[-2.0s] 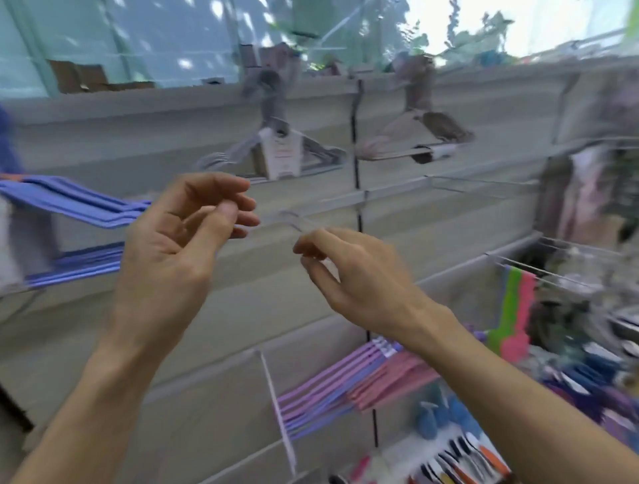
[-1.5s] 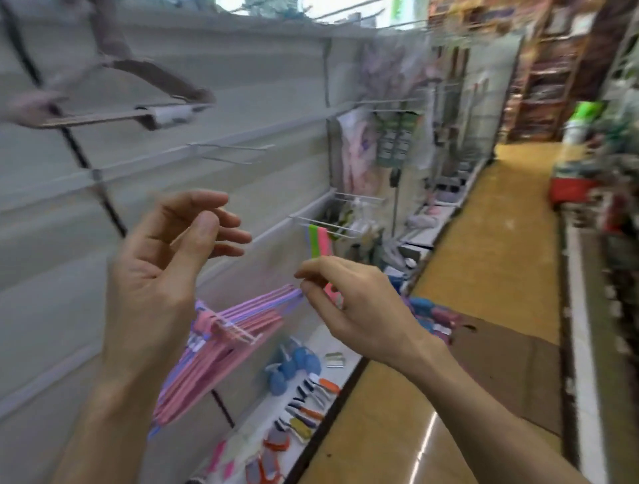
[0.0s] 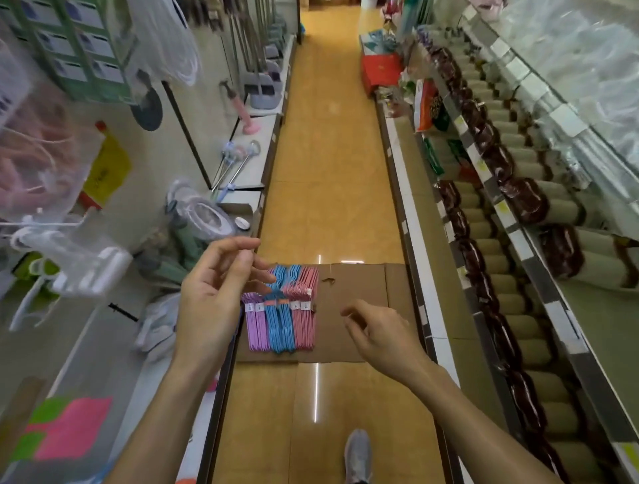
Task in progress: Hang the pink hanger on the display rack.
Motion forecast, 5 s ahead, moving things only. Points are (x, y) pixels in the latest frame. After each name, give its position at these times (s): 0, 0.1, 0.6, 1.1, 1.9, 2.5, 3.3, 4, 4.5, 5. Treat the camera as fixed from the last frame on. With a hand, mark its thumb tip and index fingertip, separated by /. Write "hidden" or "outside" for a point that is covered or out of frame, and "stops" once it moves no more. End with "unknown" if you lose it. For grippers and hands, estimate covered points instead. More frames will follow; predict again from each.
bundle of pink hangers: (303, 307) (303, 307) (303, 307) (303, 307) (308, 316) (310, 314) (321, 304) (313, 283) (301, 251) (255, 88)
left hand: (247, 255)/(260, 244) (260, 243)/(271, 235) (290, 270)/(295, 267) (294, 303)/(294, 297) (308, 303)/(312, 285) (313, 304)/(320, 286) (305, 292)/(301, 283) (294, 264)/(299, 259) (264, 235)/(271, 226) (170, 58)/(184, 37)
right hand: (342, 320)/(337, 314) (339, 306)/(336, 302) (326, 310)/(324, 308) (311, 326)/(309, 320) (301, 323)/(315, 312) (298, 322)/(319, 313) (320, 312)/(336, 301) (326, 303)/(330, 283) (327, 269)/(331, 238) (322, 129)/(314, 74)

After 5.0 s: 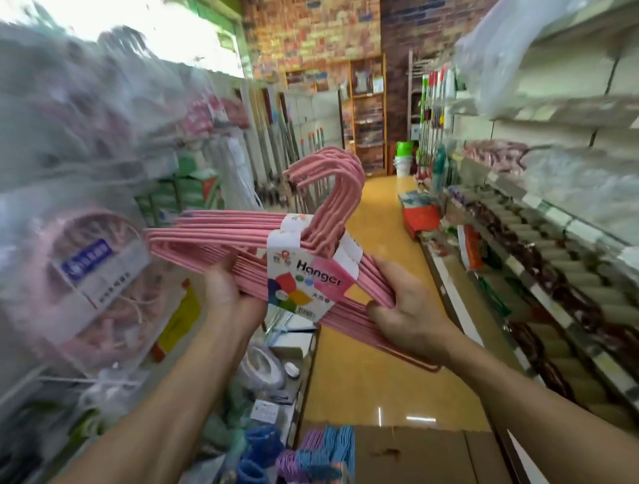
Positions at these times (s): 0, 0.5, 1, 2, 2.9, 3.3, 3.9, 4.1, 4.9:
bundle of pink hangers: (308, 271) (289, 154) outside hidden hidden hidden hidden hidden hidden
left hand: (247, 251)/(259, 236) (164, 135)/(170, 131) unknown
right hand: (366, 301)/(357, 254) (374, 180)/(351, 160) (228, 236)/(176, 185) unknown

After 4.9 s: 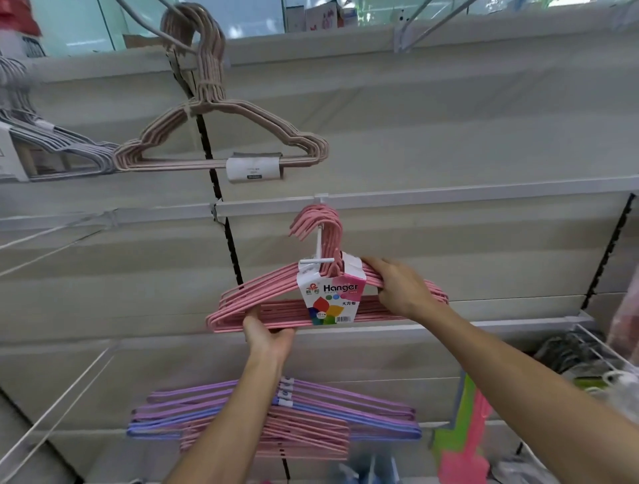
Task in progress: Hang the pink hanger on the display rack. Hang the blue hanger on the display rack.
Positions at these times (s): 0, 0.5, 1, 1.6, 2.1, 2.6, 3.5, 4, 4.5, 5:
bundle of pink hangers: (329, 290) (331, 293) (318, 301) (318, 301) (318, 301) hidden hidden hidden hidden hidden
left hand: (271, 300)/(273, 288) (285, 317)/(295, 315) (269, 350)/(283, 346) outside unknown
right hand: (381, 287)/(361, 255) (377, 299)/(374, 265) (368, 349)/(367, 335) outside unknown

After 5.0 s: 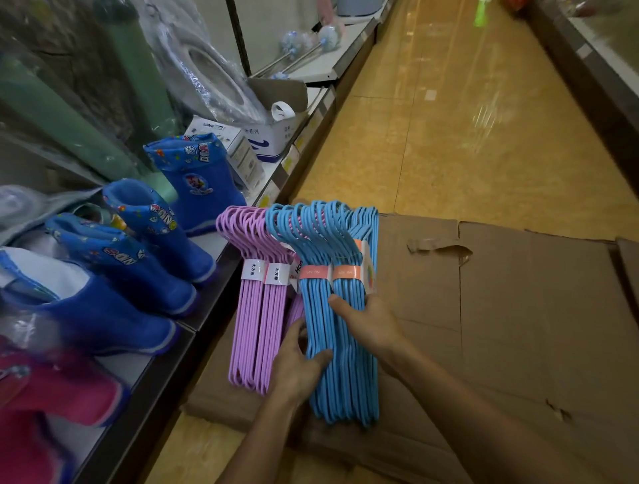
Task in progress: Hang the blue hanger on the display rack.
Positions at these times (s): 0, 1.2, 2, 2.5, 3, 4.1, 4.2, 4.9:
bundle of blue hangers: (337, 294) (383, 293) (446, 294) (419, 285) (407, 237) hidden hidden hidden
left hand: (330, 349)/(314, 313) (384, 371)/(391, 340) (411, 300)/(413, 321) (379, 228)/(402, 232) (360, 172)/(370, 170) unknown
right hand: (331, 294)/(337, 305) (374, 310)/(420, 289) (466, 316)/(515, 290) (500, 341)/(514, 298) (536, 268)/(531, 214) unknown

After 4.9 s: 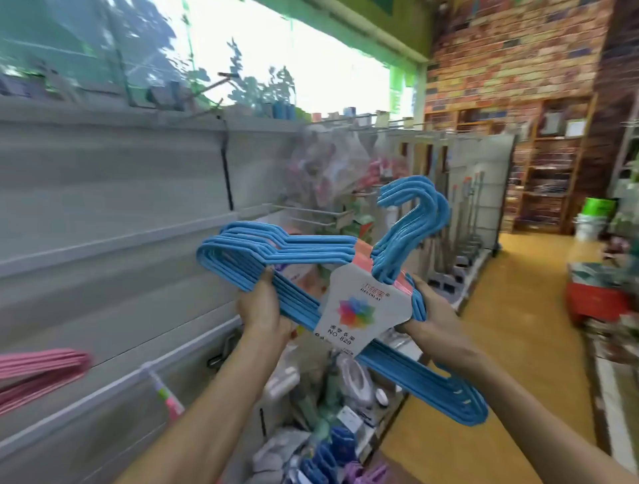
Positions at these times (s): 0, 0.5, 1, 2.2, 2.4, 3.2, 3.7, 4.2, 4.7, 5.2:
bundle of blue hangers: (357, 299) (235, 371) outside hidden hidden hidden hidden hidden hidden hidden
left hand: (277, 267)/(272, 264) (86, 361)/(85, 363) unknown
right hand: (385, 322)/(387, 283) (271, 381)/(275, 317) outside unknown

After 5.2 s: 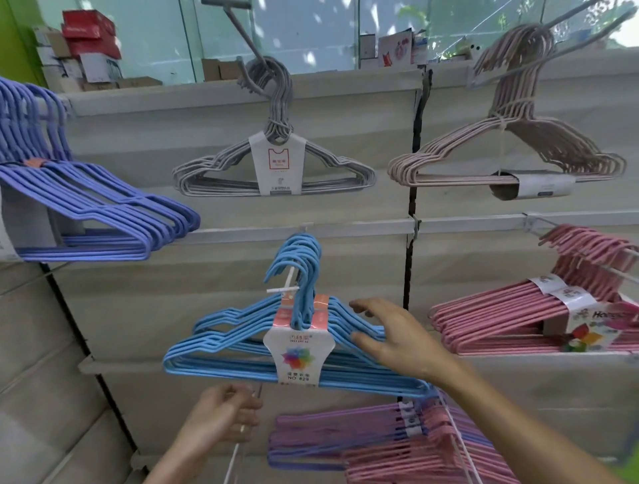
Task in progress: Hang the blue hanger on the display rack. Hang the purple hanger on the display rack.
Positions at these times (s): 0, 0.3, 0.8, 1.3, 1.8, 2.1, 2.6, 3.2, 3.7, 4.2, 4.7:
left hand: (251, 388)/(254, 396) (273, 372)/(285, 377) (374, 385)/(392, 390) outside unknown
right hand: (351, 331)/(348, 299) (366, 341)/(364, 322) (483, 430)/(475, 410) outside unknown

